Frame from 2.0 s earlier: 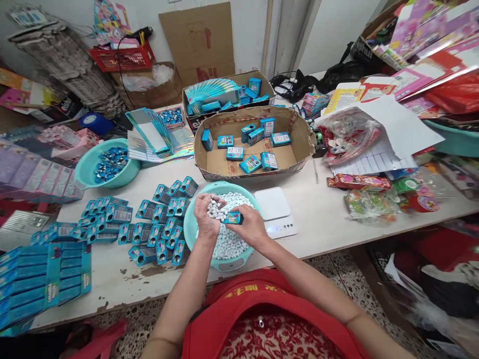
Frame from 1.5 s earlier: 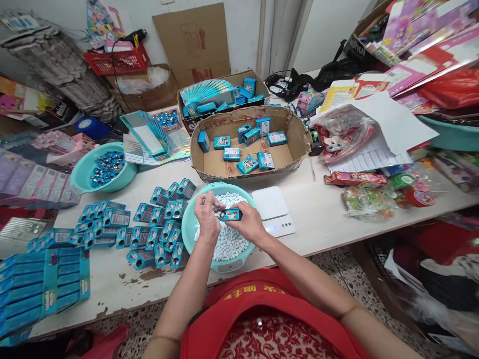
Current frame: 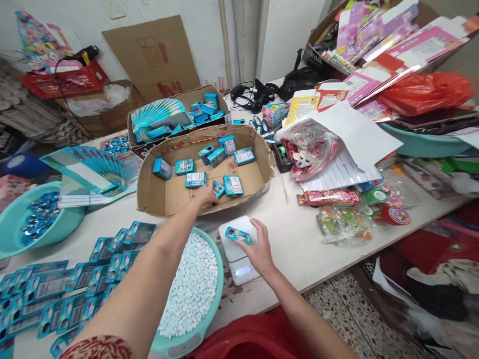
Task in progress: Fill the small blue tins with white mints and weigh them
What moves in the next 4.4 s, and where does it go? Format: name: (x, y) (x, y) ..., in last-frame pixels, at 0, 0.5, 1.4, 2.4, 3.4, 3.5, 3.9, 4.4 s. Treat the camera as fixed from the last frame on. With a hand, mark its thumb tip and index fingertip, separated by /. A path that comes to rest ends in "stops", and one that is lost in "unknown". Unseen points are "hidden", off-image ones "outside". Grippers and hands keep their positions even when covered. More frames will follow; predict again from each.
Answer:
small blue tin: (217, 188) (196, 258) (206, 306) (180, 290) (182, 290) (182, 289) (182, 285) (193, 283)
left hand: (218, 202)/(214, 183) (191, 292)/(189, 241) (182, 264)/(184, 266) (142, 272)/(149, 276) (148, 270)/(155, 276) (148, 271)/(154, 276) (147, 270)/(155, 270) (198, 260)/(194, 263)
right hand: (240, 239)/(250, 222) (203, 284)/(219, 236) (196, 310)/(211, 286) (169, 302)/(173, 286) (174, 298)/(176, 284) (174, 298)/(176, 285) (175, 294)/(178, 279) (184, 289)/(194, 271)

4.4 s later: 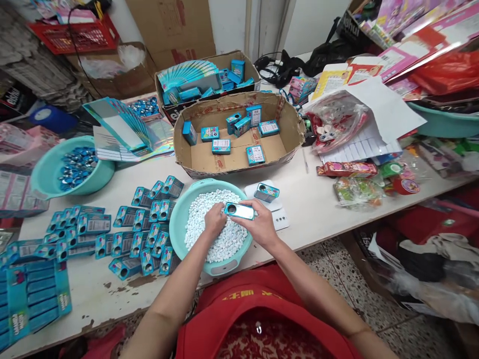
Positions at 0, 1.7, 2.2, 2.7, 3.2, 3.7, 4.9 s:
small blue tin: (266, 192) (266, 192) (266, 192) (266, 192) (231, 208) (228, 207) (100, 271)
small blue tin: (239, 211) (222, 221) (310, 222) (316, 213) stops
left hand: (228, 209)/(225, 211) (198, 190)/(197, 200) (220, 216)/(214, 218) (210, 200)/(212, 211) (200, 179)/(210, 196) (187, 182)/(199, 190) (219, 205)/(217, 211)
right hand: (232, 215)/(238, 204) (217, 228)/(220, 216) (304, 220)/(313, 215) (281, 204)/(296, 192) (226, 212)/(230, 202) (224, 212)/(229, 201) (295, 238)/(295, 237)

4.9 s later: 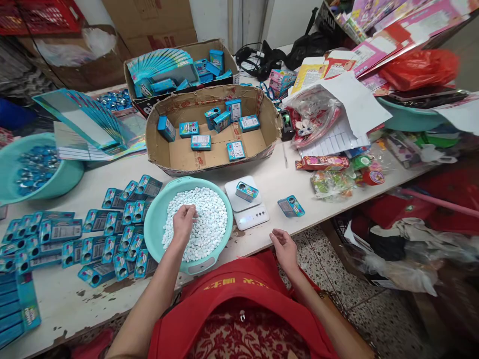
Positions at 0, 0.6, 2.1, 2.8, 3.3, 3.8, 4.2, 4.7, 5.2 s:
small blue tin: (291, 206) (291, 206) (291, 206) (241, 197) (203, 221) (208, 212) (248, 197) (246, 193) (246, 193)
small blue tin: (201, 143) (201, 143) (201, 143) (201, 143) (201, 143) (201, 143) (201, 143) (204, 135) (200, 232)
left hand: (196, 205)/(194, 211) (220, 197)/(220, 193) (96, 249)/(92, 248) (177, 204)/(181, 210) (167, 197)/(174, 209) (177, 183)/(181, 193) (188, 172)/(183, 170) (214, 139)/(203, 132) (189, 204)/(189, 206)
right hand: (271, 233)/(273, 232) (273, 232)/(278, 231) (276, 213)/(280, 210) (233, 201)/(241, 193) (200, 226)/(201, 217) (205, 217)/(207, 208) (244, 198)/(248, 192) (258, 191)/(267, 177) (200, 239)/(199, 219)

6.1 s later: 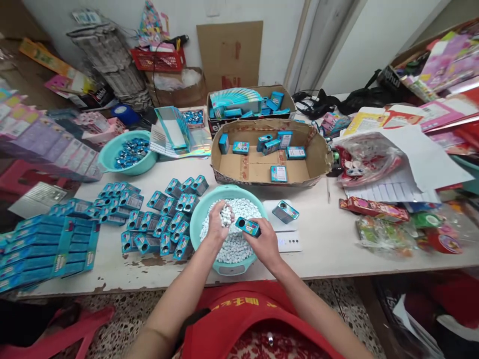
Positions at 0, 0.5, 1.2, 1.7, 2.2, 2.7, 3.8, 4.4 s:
small blue tin: (248, 227) (238, 226) (241, 224) (239, 221) (256, 222) (245, 225) (245, 216) (245, 215)
right hand: (247, 230)/(248, 222) (235, 229)/(236, 221) (234, 227)/(237, 218) (232, 225)/(235, 215) (249, 226)/(255, 216) (241, 231)/(244, 221) (240, 222)/(243, 212) (238, 220)/(242, 211)

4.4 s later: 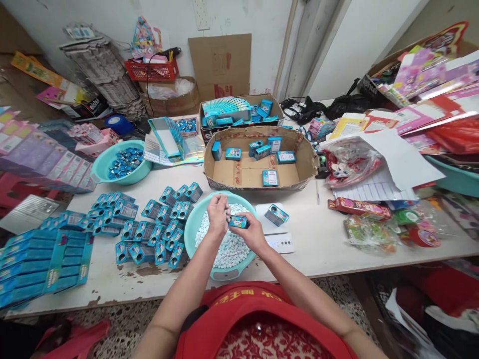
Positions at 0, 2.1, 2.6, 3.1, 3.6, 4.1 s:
small blue tin: (276, 215) hidden (142, 266) stops
small blue tin: (238, 221) (277, 216) (277, 216) (277, 216) (245, 227) (271, 219)
right hand: (230, 227)/(235, 218) (309, 233)/(312, 234) (312, 239)/(313, 240) (275, 216)/(280, 211) (245, 231)/(244, 221) (268, 220)/(271, 214)

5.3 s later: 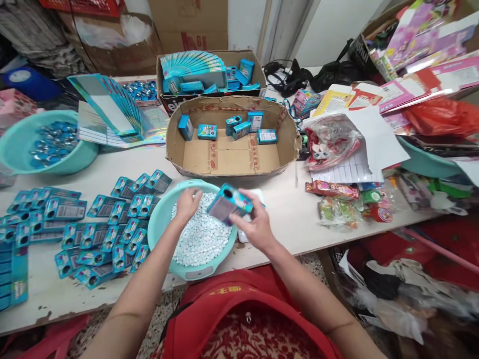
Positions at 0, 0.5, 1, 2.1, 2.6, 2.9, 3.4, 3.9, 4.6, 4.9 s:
small blue tin: (229, 204) (226, 247) (208, 225) (211, 224) (211, 225) (216, 225) (229, 223) (211, 228) (206, 224) (206, 223)
left hand: (205, 189)/(204, 186) (210, 214)/(208, 215) (179, 206)/(182, 208) (190, 202)/(190, 203) (194, 204)/(197, 202) (186, 196)/(189, 197) (210, 214)/(206, 216) (184, 212)/(185, 212) (184, 200)/(185, 206) (186, 198)/(186, 206)
right hand: (230, 216)/(237, 193) (224, 240)/(229, 231) (199, 233)/(201, 222) (201, 232)/(204, 221) (201, 231)/(203, 220) (206, 234)/(210, 222) (220, 232)/(226, 219) (205, 237)/(206, 227) (198, 231)/(201, 222) (200, 230)/(201, 220)

